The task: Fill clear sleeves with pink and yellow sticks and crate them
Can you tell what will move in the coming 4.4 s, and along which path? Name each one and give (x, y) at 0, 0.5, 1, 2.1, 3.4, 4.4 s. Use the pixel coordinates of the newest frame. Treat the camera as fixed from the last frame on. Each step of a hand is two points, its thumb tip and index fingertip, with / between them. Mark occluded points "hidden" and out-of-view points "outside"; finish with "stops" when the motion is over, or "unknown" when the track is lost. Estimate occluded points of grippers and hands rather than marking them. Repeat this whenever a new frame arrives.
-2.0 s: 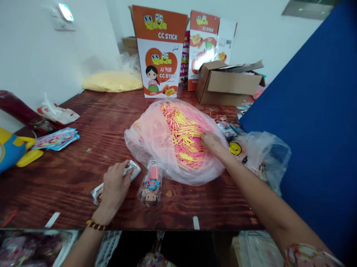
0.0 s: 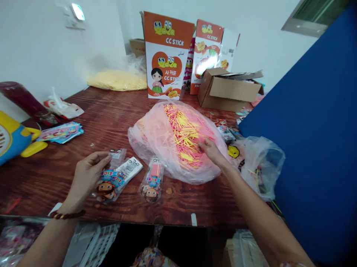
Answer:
clear cartoon-printed sleeve: (110, 177) (118, 183) (124, 187) (145, 188) (146, 185) (142, 182)
bunch of mostly pink sticks: (202, 144) hidden hidden (169, 153) (155, 163) (143, 174)
left hand: (115, 157)/(112, 156) (128, 167)/(123, 168) (130, 170)/(125, 173) (150, 174)/(147, 180) (145, 175)/(147, 181) (136, 168)/(142, 168)
right hand: (196, 142)/(200, 146) (181, 149)/(180, 151) (180, 152)/(178, 153) (165, 154)/(165, 157) (149, 162)/(147, 161) (147, 166)/(152, 169)

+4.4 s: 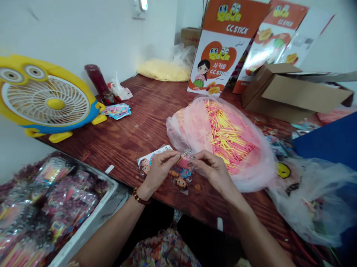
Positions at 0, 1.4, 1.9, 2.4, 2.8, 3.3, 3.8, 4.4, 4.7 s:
clear cartoon-printed sleeve: (183, 171) (182, 173) (171, 168) (186, 171) stops
bunch of mostly pink sticks: (184, 163) (184, 167) (174, 161) (188, 165) stops
bunch of pink and yellow sticks: hidden hidden hidden hidden hidden hidden (237, 151) (231, 155) (229, 157)
left hand: (181, 156)/(184, 157) (188, 176)/(186, 173) (177, 168)/(176, 165) (181, 168)/(181, 154) (160, 153)/(157, 145) (162, 154)/(160, 149) (162, 152)/(162, 150) stops
right hand: (193, 158)/(195, 162) (193, 161)/(193, 164) (223, 146)/(223, 149) (245, 143)/(241, 145) (243, 141)/(240, 140) (244, 141)/(241, 141) (231, 148)/(229, 151) (225, 154)/(225, 152) (227, 156)/(226, 152)

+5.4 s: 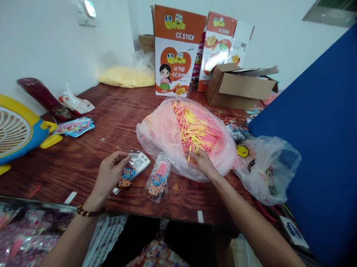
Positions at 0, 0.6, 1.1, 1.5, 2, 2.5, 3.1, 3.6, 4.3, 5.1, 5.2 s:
clear cartoon-printed sleeve: (129, 169) (146, 187) (154, 183) (156, 185) (154, 181) (154, 184) (152, 177) (146, 175) stops
bunch of pink and yellow sticks: (193, 152) (191, 152) (211, 143) (174, 159) (178, 152) (166, 158) (156, 162) (151, 165) stops
left hand: (132, 158)/(131, 159) (152, 168)/(148, 171) (160, 169)/(155, 173) (163, 172)/(160, 177) (157, 175)/(157, 180) (156, 172)/(157, 178) (156, 162)/(158, 162) (153, 159)/(155, 159) (147, 159)/(152, 159) (156, 171)/(157, 169) (156, 172)/(157, 169)
right hand: (189, 152)/(188, 153) (188, 152)/(190, 155) (203, 139)/(202, 139) (169, 164)/(169, 169) (172, 152)/(171, 152) (165, 156)/(162, 156) (160, 149)/(154, 149) (157, 154)/(150, 147) (160, 160)/(161, 164) (162, 154)/(160, 154) (162, 154)/(159, 157)

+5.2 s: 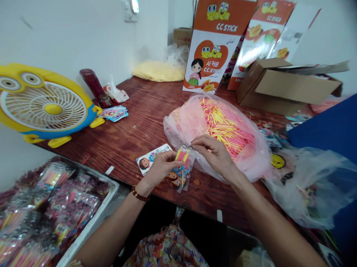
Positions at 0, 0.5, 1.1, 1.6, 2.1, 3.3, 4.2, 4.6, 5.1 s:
clear cartoon-printed sleeve: (180, 164) (179, 165) (179, 165) (180, 166) (181, 167) (180, 163) (164, 161) (167, 165) (168, 167)
bunch of pink and yellow sticks: (182, 156) (182, 158) (182, 159) (183, 161) (184, 163) (183, 158) (165, 155) (170, 159) (172, 160)
left hand: (186, 162)/(185, 160) (185, 163)/(181, 164) (185, 165)/(184, 165) (184, 167)/(184, 168) (185, 166)/(186, 169) (186, 164)/(185, 162) (170, 161)/(169, 157) (174, 164)/(173, 161) (176, 164)/(175, 162)
right hand: (195, 146)/(191, 149) (192, 147)/(190, 151) (193, 149)/(189, 151) (192, 152)/(192, 160) (198, 160)/(199, 165) (189, 147)/(188, 150) (184, 146)/(185, 150) (177, 152)/(179, 157) (179, 153)/(186, 161)

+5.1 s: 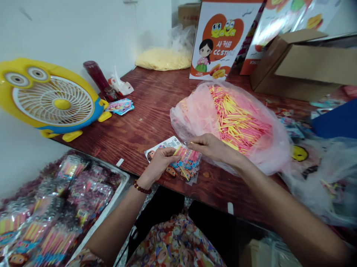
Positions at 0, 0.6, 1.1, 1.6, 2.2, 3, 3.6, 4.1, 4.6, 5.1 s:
clear cartoon-printed sleeve: (177, 159) (165, 151) (191, 159) (191, 162) (192, 161) (189, 160) stops
bunch of pink and yellow sticks: (181, 153) (165, 143) (194, 151) stops
left hand: (185, 157)/(183, 154) (166, 147)/(164, 146) (189, 153)/(190, 152) (189, 156)/(186, 147) (191, 156)/(187, 148) (181, 147)/(178, 141) (167, 145)/(165, 141) (169, 144)/(167, 141) (169, 142)/(166, 142) (168, 139)/(167, 141)
right hand: (188, 146)/(196, 154) (181, 165)/(181, 165) (221, 165)/(218, 164) (225, 137)/(230, 145) (239, 133)/(248, 140) (252, 130)/(249, 128) (254, 131)/(248, 130) (256, 122)/(259, 126) (246, 132)/(253, 134) (251, 131)/(254, 135)

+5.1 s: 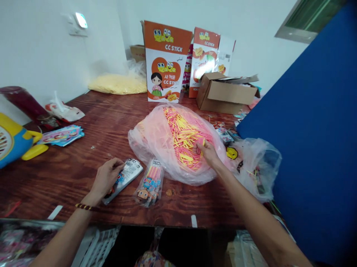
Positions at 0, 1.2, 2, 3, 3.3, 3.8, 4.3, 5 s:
clear cartoon-printed sleeve: (120, 179) (117, 180) (141, 194) (152, 185) (150, 186) (151, 181) stops
bunch of pink and yellow sticks: (200, 144) (195, 153) (162, 163) (161, 172) (155, 177) (156, 171) (155, 170) (154, 173)
left hand: (124, 165)/(124, 167) (120, 161)/(121, 163) (153, 176)/(147, 185) (156, 173)/(158, 177) (155, 171)/(156, 174) (159, 177)/(158, 176) (159, 177)/(158, 173) (157, 179)/(156, 174)
right hand: (195, 143)/(199, 146) (191, 153)/(194, 155) (158, 168)/(164, 172) (163, 164)/(161, 154) (161, 169)/(157, 158) (162, 167)/(165, 166) (158, 171)/(162, 172) (192, 147)/(190, 148)

